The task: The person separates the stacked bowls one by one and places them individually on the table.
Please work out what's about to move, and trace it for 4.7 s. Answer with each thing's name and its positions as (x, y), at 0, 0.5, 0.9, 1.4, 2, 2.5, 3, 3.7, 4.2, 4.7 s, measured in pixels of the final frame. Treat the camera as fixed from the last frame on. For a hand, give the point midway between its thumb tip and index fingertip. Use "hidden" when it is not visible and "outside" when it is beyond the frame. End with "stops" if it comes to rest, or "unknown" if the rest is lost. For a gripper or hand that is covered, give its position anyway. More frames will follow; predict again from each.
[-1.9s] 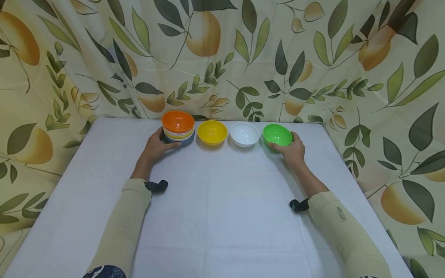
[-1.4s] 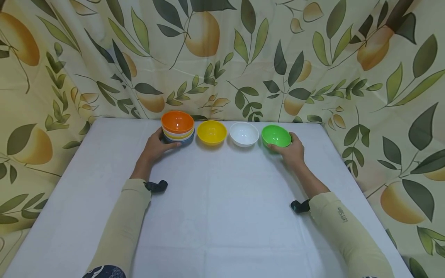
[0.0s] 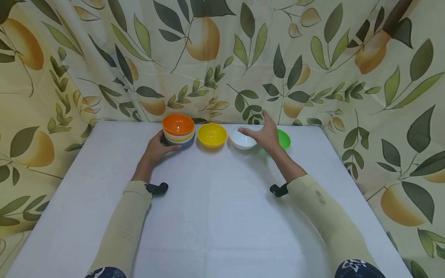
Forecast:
orange bowl: (178, 125) (178, 125) (178, 125) (178, 125) (178, 125) (178, 125) (180, 123) (185, 122) (191, 125) (191, 133)
right hand: (260, 119) (236, 119) (220, 121) (206, 121) (194, 123) (189, 125) (190, 121) (197, 120) (202, 123) (204, 132)

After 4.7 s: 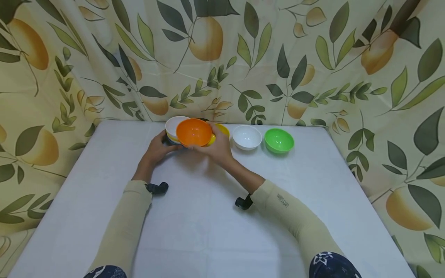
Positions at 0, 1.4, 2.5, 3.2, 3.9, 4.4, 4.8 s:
orange bowl: (194, 134) (191, 155) (196, 159) stops
right hand: (206, 132) (204, 153) (206, 158) (208, 158) (213, 156) (211, 140) (206, 130)

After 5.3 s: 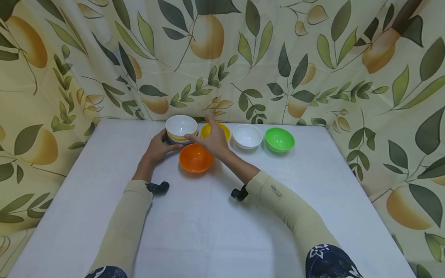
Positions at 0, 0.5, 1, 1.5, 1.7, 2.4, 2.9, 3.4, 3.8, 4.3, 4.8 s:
white bowl: (181, 127) (181, 127) (181, 126) (180, 126) (180, 126) (181, 125) (183, 122) (187, 123) (192, 125) (198, 126) (204, 130)
right hand: (205, 125) (201, 121) (192, 125) (191, 126) (191, 126) (190, 125) (193, 121) (197, 121) (201, 123) (208, 125) (212, 129)

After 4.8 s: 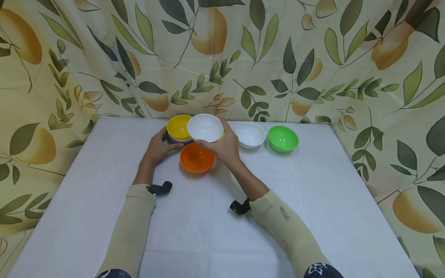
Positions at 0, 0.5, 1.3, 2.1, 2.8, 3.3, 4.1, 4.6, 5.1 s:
white bowl: (206, 129) (208, 132) (219, 129) (225, 130) (233, 139) (238, 144) (237, 152) (236, 155) (236, 158)
right hand: (214, 127) (217, 131) (226, 128) (232, 129) (238, 138) (243, 144) (244, 151) (243, 154) (243, 158)

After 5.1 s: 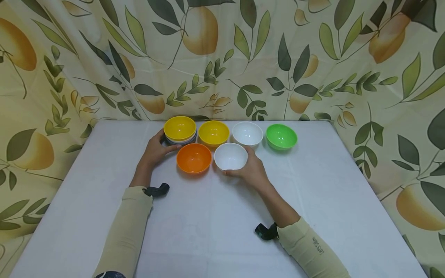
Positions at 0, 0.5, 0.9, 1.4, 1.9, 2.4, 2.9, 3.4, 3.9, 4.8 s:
right hand: (240, 158) (242, 158) (244, 158) (237, 144) (218, 127) (198, 120) (188, 124) (189, 131) (188, 129) (193, 120)

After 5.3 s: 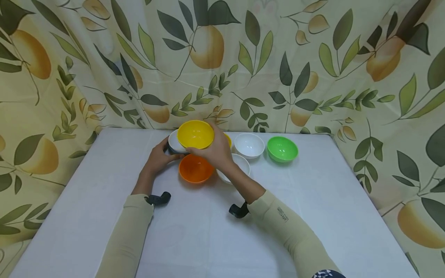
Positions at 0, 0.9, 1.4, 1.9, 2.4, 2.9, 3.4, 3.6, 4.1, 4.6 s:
yellow bowl: (195, 136) (210, 143) (217, 144) (222, 148) (229, 151) (239, 156) (247, 162) (249, 163) (258, 166) (265, 165)
right hand: (205, 134) (219, 141) (227, 143) (234, 147) (240, 151) (250, 156) (259, 162) (260, 162) (268, 166) (276, 165)

